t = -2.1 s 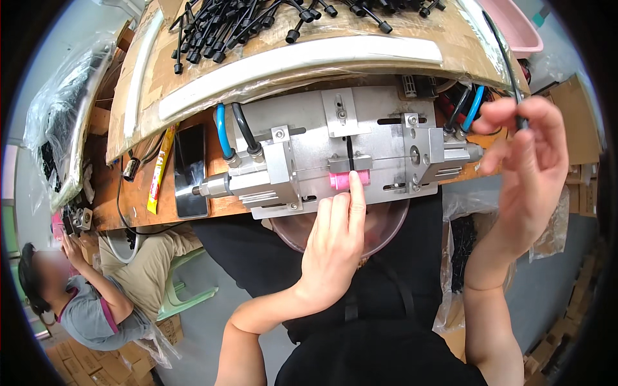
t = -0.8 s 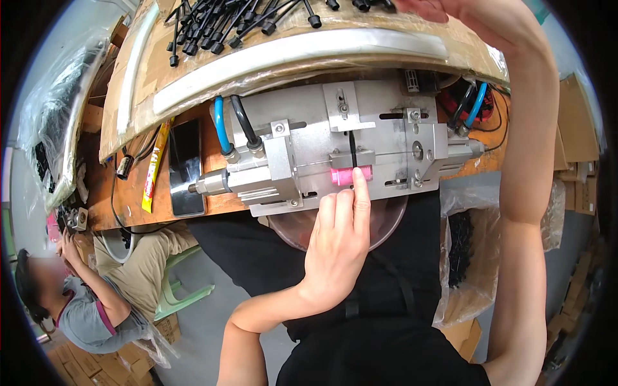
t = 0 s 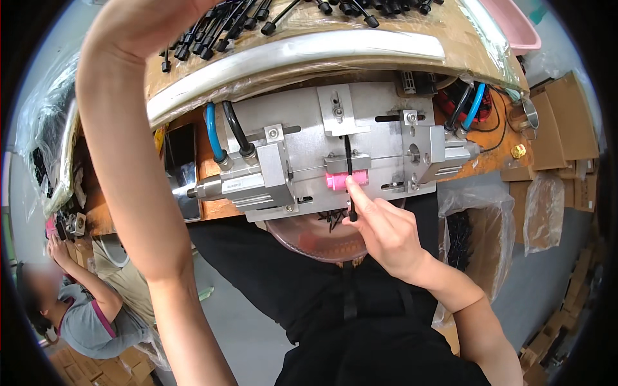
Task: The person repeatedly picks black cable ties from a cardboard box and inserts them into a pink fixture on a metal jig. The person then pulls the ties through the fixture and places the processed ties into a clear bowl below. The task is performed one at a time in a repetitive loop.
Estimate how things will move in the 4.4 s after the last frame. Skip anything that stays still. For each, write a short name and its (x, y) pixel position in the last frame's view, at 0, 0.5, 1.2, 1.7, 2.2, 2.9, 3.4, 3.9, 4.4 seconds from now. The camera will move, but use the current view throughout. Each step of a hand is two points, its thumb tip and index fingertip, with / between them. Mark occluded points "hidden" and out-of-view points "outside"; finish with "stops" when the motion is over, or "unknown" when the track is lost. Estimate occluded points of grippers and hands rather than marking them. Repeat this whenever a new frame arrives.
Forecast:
black cable tie: hidden (317, 134) (350, 174) hidden hidden hidden hidden hidden hidden
black cable tie: hidden (342, 10) (398, 167) (356, 173) hidden hidden hidden hidden hidden
black cable tie: hidden hidden hidden (275, 40) (349, 160) hidden hidden hidden hidden
black cable tie: hidden hidden hidden hidden hidden (273, 58) (350, 160) hidden hidden
left hand: outside (322, 220)/(321, 161) (306, 172)/(323, 124) (271, 127)/(282, 68) (349, 223)/(352, 171) (268, 125)/(283, 81) (342, 222)/(352, 173) (329, 237)/(335, 180) (354, 40)/(360, 13)
right hand: (351, 218)/(350, 176) (353, 9)/outside (390, 214)/(397, 173) (359, 223)/(363, 173) (393, 213)/(408, 167) outside unknown

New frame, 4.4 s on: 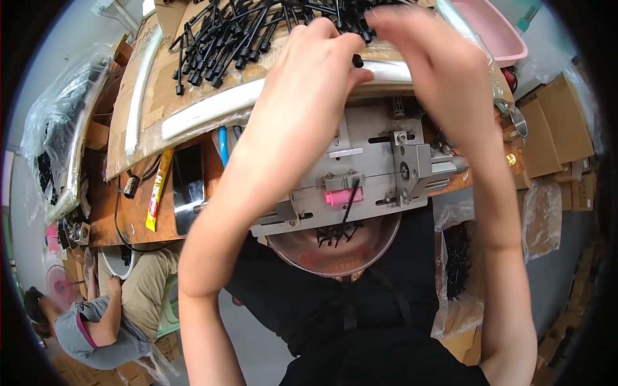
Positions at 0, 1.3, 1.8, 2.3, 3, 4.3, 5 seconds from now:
pile of black cable ties: (227, 41) (227, 41) (239, 13) (237, 35) stops
second pile of black cable ties: (352, 14) (352, 14) (276, 7) hidden hidden hidden hidden
black cable tie: (356, 60) (356, 196) hidden hidden hidden hidden hidden
black cable tie: hidden hidden hidden (326, 32) (330, 14) (348, 177) hidden
black cable tie: hidden hidden hidden hidden (370, 33) (506, 54) (348, 191)
left hand: (349, 71)/(354, 45) (376, 109)/(384, 48) (264, 8)/outside (303, 19)/(312, 1) (315, 52)/(324, 37) (346, 234)/(350, 189) (293, 64)/(297, 59)
right hand: (388, 52)/(372, 28) (447, 23)/outside (254, 27)/outside (370, 33)/(352, 23) (408, 53)/(394, 42) (527, 102)/(512, 69) (350, 233)/(349, 194)

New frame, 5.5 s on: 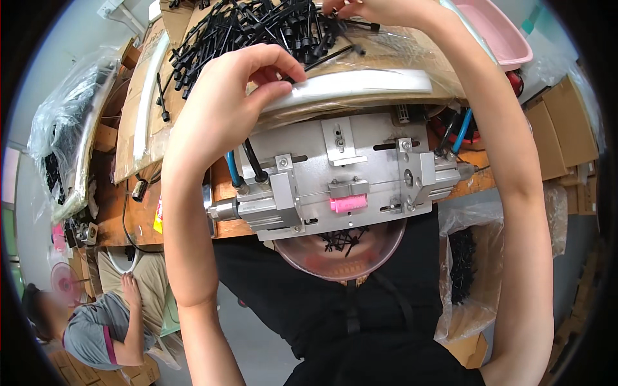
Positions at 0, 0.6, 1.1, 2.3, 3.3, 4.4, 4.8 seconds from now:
black cable tie: (319, 63) (321, 144) (350, 184) hidden hidden hidden hidden
black cable tie: hidden (327, 188) (327, 188) (327, 188) (296, 78) (348, 199) hidden
black cable tie: hidden hidden hidden hidden (332, 21) (383, 194) (349, 197)
left hand: (281, 87)/(292, 79) (301, 217)/(319, 162) (344, 245)/(351, 206) (313, 246)/(329, 215) (254, 95)/(259, 79) (341, 250)/(340, 202) (333, 251)/(332, 202)
right hand: (346, 8)/(329, 6) outside (456, 24)/(448, 23) (358, 239)/(352, 205) (341, 61)/(331, 55) (381, 234)/(383, 206) (356, 242)/(350, 204)

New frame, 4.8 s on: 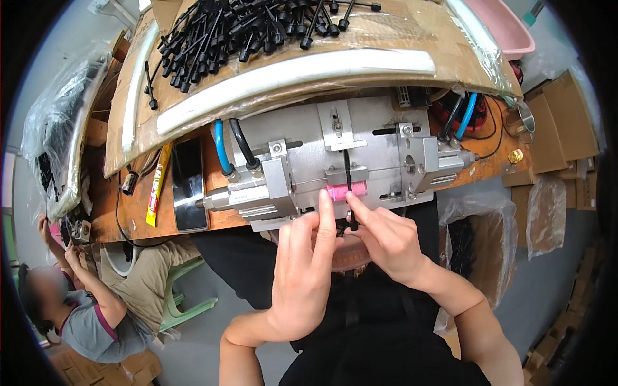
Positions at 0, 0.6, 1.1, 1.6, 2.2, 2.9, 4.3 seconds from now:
black cable tie: hidden (312, 48) (338, 174) (348, 170) hidden hidden hidden
black cable tie: hidden (371, 16) (421, 41) (478, 82) (350, 186) (353, 245) hidden
left hand: (332, 240)/(332, 188) (313, 59)/(313, 48) (337, 234)/(344, 188) (345, 231)/(352, 180) (320, 250)/(319, 196) (339, 30)/(342, 18) (343, 233)/(350, 182)
right hand: (356, 231)/(350, 191) (373, 33)/(363, 25) outside (470, 143)/(478, 121) (358, 228)/(356, 194) (350, 10)/outside (488, 136)/(487, 94)

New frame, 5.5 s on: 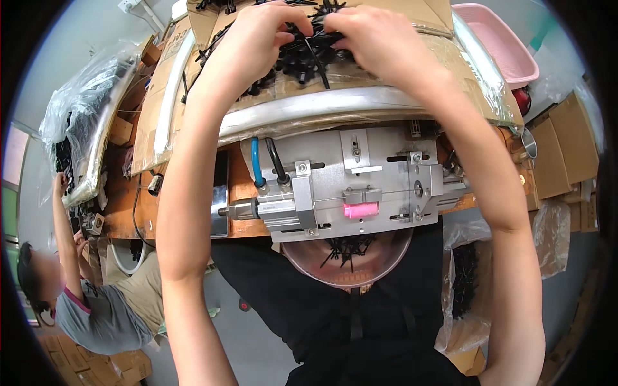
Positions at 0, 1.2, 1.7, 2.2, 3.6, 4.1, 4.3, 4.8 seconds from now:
pile of black cable ties: (295, 53) (258, 66) stops
black cable tie: hidden (514, 68) (398, 207) (363, 205) hidden hidden hidden hidden
black cable tie: hidden hidden hidden hidden (401, 227) (363, 201) (366, 216) hidden
black cable tie: hidden hidden hidden hidden (352, 66) (352, 66) (350, 98) (344, 178)
left hand: (286, 35)/(304, 26) (354, 246)/(363, 205) (365, 233)/(384, 178) (294, 45)/(303, 37) (368, 253)/(357, 208) (353, 224)/(355, 176) (353, 84)/(357, 69) (339, 234)/(343, 186)
right hand: (340, 35)/(329, 25) (532, 102)/(522, 81) (394, 242)/(401, 209) (361, 245)/(363, 206) (396, 239)/(405, 201) (371, 242)/(367, 206) (412, 94)/(403, 67) (366, 46)/(361, 38)

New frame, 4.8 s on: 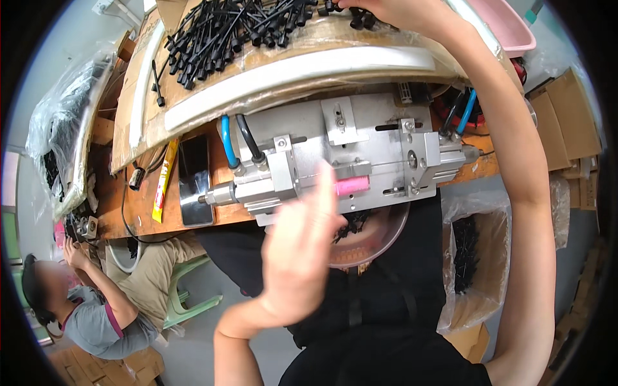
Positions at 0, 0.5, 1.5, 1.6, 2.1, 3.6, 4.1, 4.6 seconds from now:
black cable tie: (325, 150) (357, 163) hidden hidden hidden hidden hidden hidden
black cable tie: hidden hidden hidden (350, 24) (303, 86) hidden hidden hidden
black cable tie: hidden hidden hidden hidden hidden (299, 34) (351, 168) (355, 192)
left hand: (326, 211)/(324, 158) (355, 219)/(356, 176) (319, 6)/outside (313, 25)/(325, 11) (280, 182)/(284, 120) (290, 83)/(305, 25) (347, 227)/(356, 180) (337, 34)/(338, 19)
right hand: (344, 10)/(337, 3) outside (391, 12)/(386, 1) outside outside (409, 43)/(412, 28) (455, 10)/outside (363, 226)/(365, 188)

